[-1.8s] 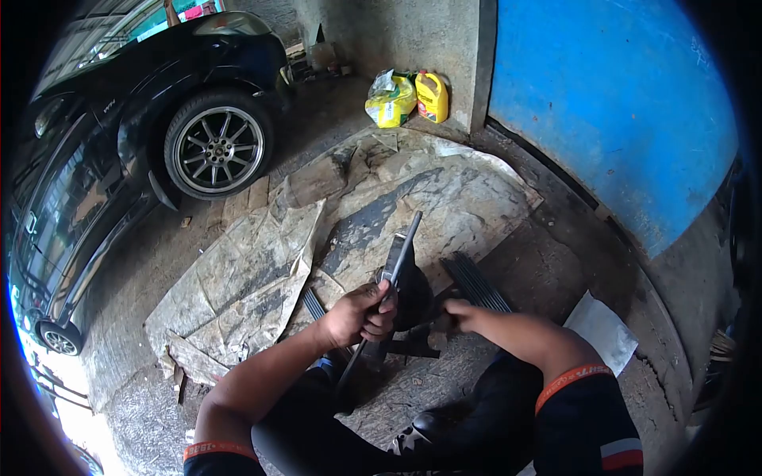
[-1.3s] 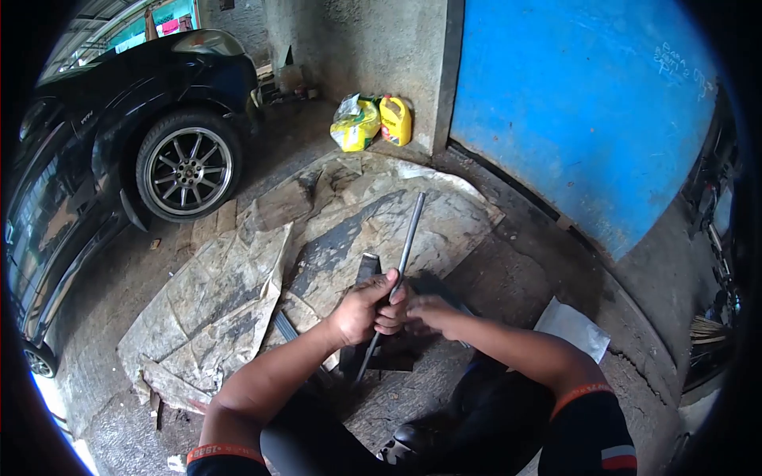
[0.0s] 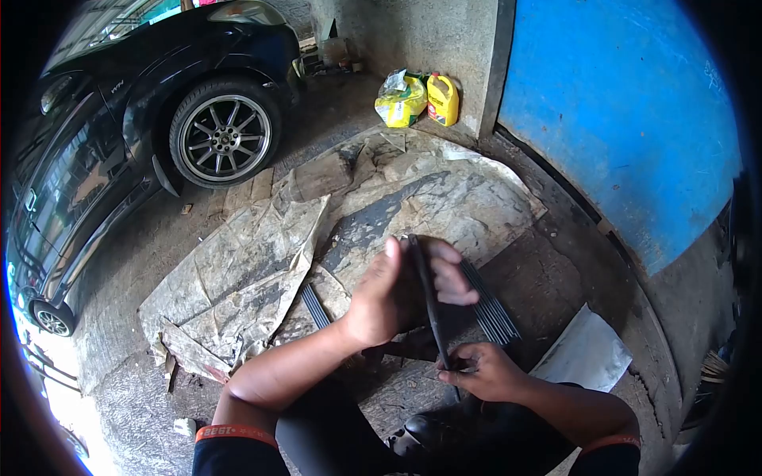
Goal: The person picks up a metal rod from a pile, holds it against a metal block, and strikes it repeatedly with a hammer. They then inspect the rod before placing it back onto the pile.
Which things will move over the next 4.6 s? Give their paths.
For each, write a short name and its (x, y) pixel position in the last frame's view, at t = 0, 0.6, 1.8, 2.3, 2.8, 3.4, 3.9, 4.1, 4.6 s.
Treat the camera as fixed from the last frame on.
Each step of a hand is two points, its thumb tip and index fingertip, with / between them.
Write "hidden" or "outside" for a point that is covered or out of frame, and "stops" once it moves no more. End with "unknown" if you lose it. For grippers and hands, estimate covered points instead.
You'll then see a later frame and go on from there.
thin steel rod: (433, 319) (425, 319) (443, 248) (469, 253) (372, 246) (331, 271) (329, 286) (339, 285) (337, 290)
ball-peen hammer with wooden handle: hidden hidden (422, 339) (422, 339) (422, 339) (447, 339) (470, 333) (471, 295) (434, 290)
left hand: (381, 233)/(456, 256) (325, 202)/(424, 191) (373, 212)/(385, 217) (418, 240)/(382, 191) (395, 251)/(387, 246) (352, 271)/(345, 273) (358, 276)/(353, 279) (361, 281)/(356, 281) (358, 284)/(351, 287)
right hand: (443, 376)/(442, 369) (434, 378)/(447, 370) (510, 288)/(502, 266) (532, 295)/(522, 284) (454, 314)/(457, 303) (438, 332)/(436, 336) (461, 320)/(462, 323) (466, 277)/(463, 276) (417, 274)/(422, 272)

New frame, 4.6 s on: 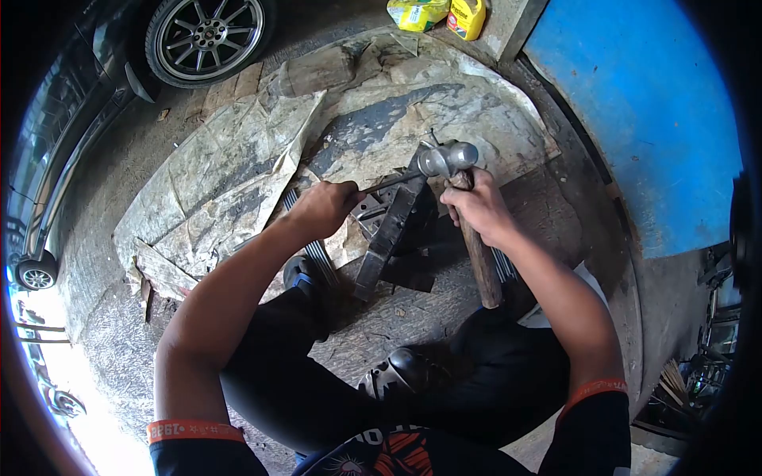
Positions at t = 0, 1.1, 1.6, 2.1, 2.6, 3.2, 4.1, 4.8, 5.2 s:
thin steel rod: (333, 202) (341, 212) (339, 215) (349, 213) (347, 209) (351, 211) (347, 201) (346, 208) (343, 207)
ball-peen hammer with wooden handle: (468, 220) (472, 220) (473, 226) (502, 191) (469, 209) (480, 190) (471, 204) (520, 160) (484, 216)
left hand: (361, 196)/(350, 200) (368, 200)/(358, 208) (374, 195)/(366, 201) (381, 198)/(369, 206) (382, 193)/(371, 203) (383, 196)/(374, 204) (371, 185)/(366, 191) (381, 197)/(370, 201) (375, 194)/(365, 196)
right hand: (443, 194)/(449, 192) (447, 198)/(455, 199) (442, 203)/(450, 200) (476, 171)/(481, 158) (441, 187)/(446, 191) (458, 173)/(461, 169) (445, 190)/(454, 190) (491, 145)/(496, 134) (459, 203)/(465, 205)

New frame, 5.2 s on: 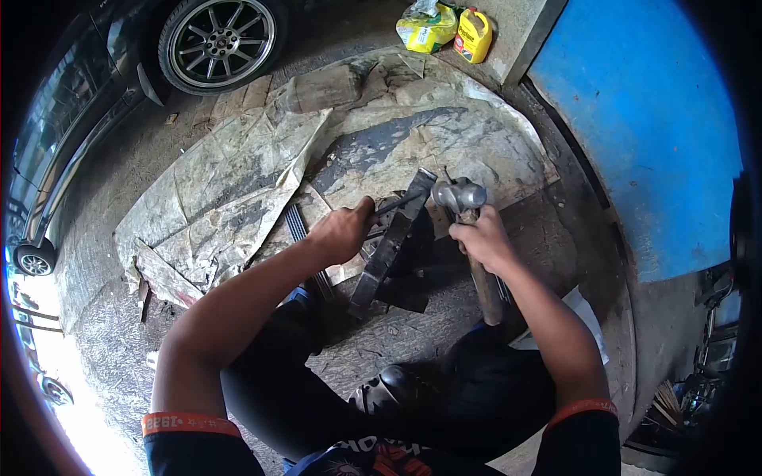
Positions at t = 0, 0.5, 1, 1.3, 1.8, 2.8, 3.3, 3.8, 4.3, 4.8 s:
thin steel rod: (342, 228) (347, 228) (348, 230) (350, 233) (349, 232) (346, 231) (347, 231) (354, 229) stops
ball-peen hammer with wooden handle: (475, 244) (500, 207) (468, 240) (512, 202) (473, 244) (462, 236) (464, 242) (468, 242) (482, 255) (484, 212)
left hand: (373, 218)/(364, 220) (370, 221)/(372, 217) (364, 227)/(368, 217) (366, 230)/(370, 216) (367, 230)/(367, 219) (374, 222)/(365, 226) (375, 218)/(366, 228) (383, 214)/(372, 223) (390, 218)/(379, 231) (385, 212)/(380, 222)
right hand: (453, 230)/(459, 232) (481, 193)/(485, 181) (445, 222)/(450, 222) (491, 186)/(494, 174) (448, 230)/(453, 223) (439, 232)/(445, 225) (444, 229)/(450, 224) (447, 224)/(452, 222) (456, 230)/(464, 226) (463, 196)/(468, 190)

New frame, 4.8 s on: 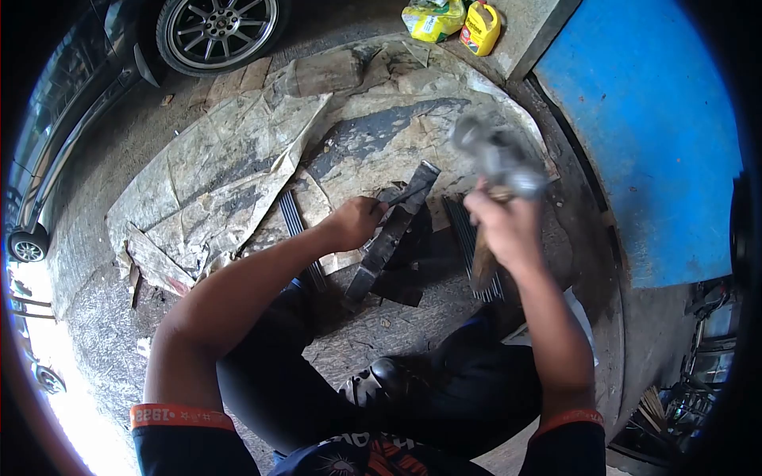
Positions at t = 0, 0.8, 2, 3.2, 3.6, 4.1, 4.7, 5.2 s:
thin steel rod: (356, 221) (356, 224) (359, 226) (362, 223) (359, 223) (360, 223) (353, 215) (334, 227)
ball-peen hammer with wooden handle: (492, 214) (486, 222) (469, 238) (471, 232) (491, 213) (475, 235) (483, 241) (481, 223)
left hand: (385, 205)/(378, 215) (385, 206)/(378, 213) (391, 209)/(379, 221) (390, 205)/(380, 221) (390, 202)/(375, 223) (393, 207)/(379, 217) (381, 209)/(372, 211) (368, 219)/(367, 210)
right hand: (471, 197)/(477, 191) (459, 199)/(468, 196) (448, 218)/(456, 212) (453, 223)/(456, 219) (467, 198)/(471, 194) (454, 220)/(459, 217) (458, 217)/(465, 209) (457, 209)/(460, 205)

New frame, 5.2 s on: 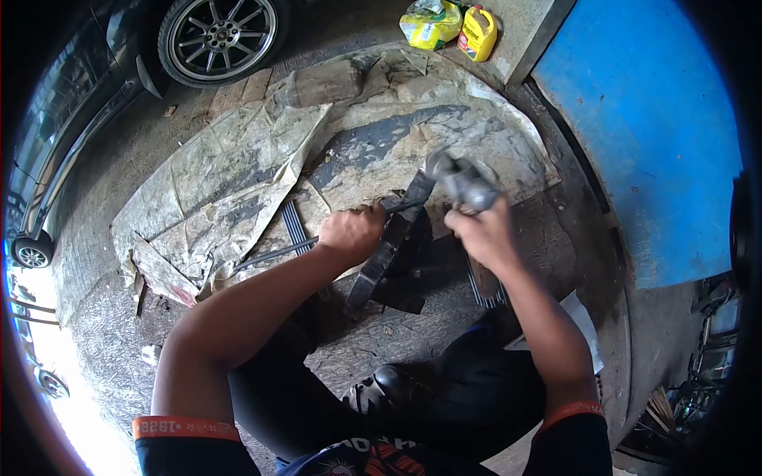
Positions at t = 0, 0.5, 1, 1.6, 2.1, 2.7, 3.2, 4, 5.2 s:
thin steel rod: (333, 236) (327, 215) (411, 240) (498, 269) (492, 251) (475, 260) (525, 212) (585, 213) (295, 273)
ball-peen hammer with wooden handle: (476, 228) (485, 284) (441, 286) (441, 286) (441, 286) (441, 286) (441, 286) (441, 286) hidden
left hand: (366, 227)/(365, 218) (369, 203)/(358, 198) (409, 166)/(434, 219) (517, 184)/(532, 246) (508, 179)/(531, 240) (391, 62)/(555, 102) (554, 197)/(557, 208) (462, 133)/(494, 141) (288, 247)/(283, 233)
right hand: (452, 215)/(455, 211) (466, 269)/(469, 267) (426, 264)/(417, 256) (473, 347)/(464, 326) (472, 329)/(459, 315) (453, 335)/(450, 325) (518, 255)/(520, 244) (684, 285)/(656, 215) (309, 315)/(317, 308)

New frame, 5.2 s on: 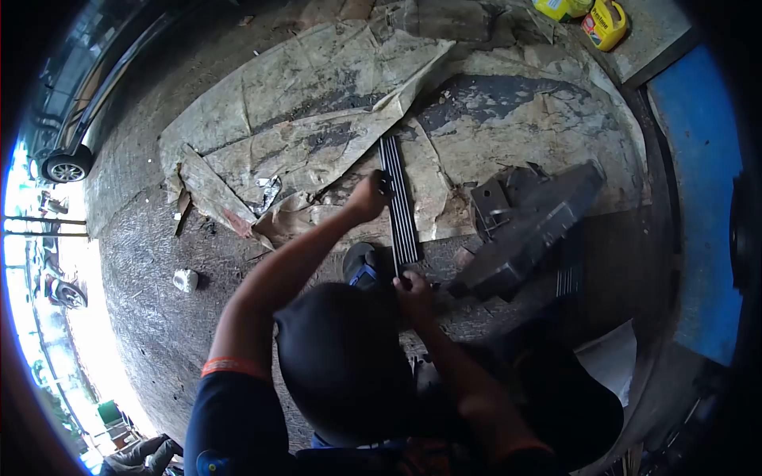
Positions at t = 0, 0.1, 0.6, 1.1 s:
thin steel rod: (392, 226) (398, 228) (408, 199) (409, 198)
left hand: (390, 193)/(386, 175) (400, 200)/(391, 176) (407, 197)/(410, 183) (408, 196)/(406, 177)
right hand: (396, 278)/(406, 272) (405, 279)/(410, 277) (417, 246)/(422, 243) (416, 241)/(421, 236)

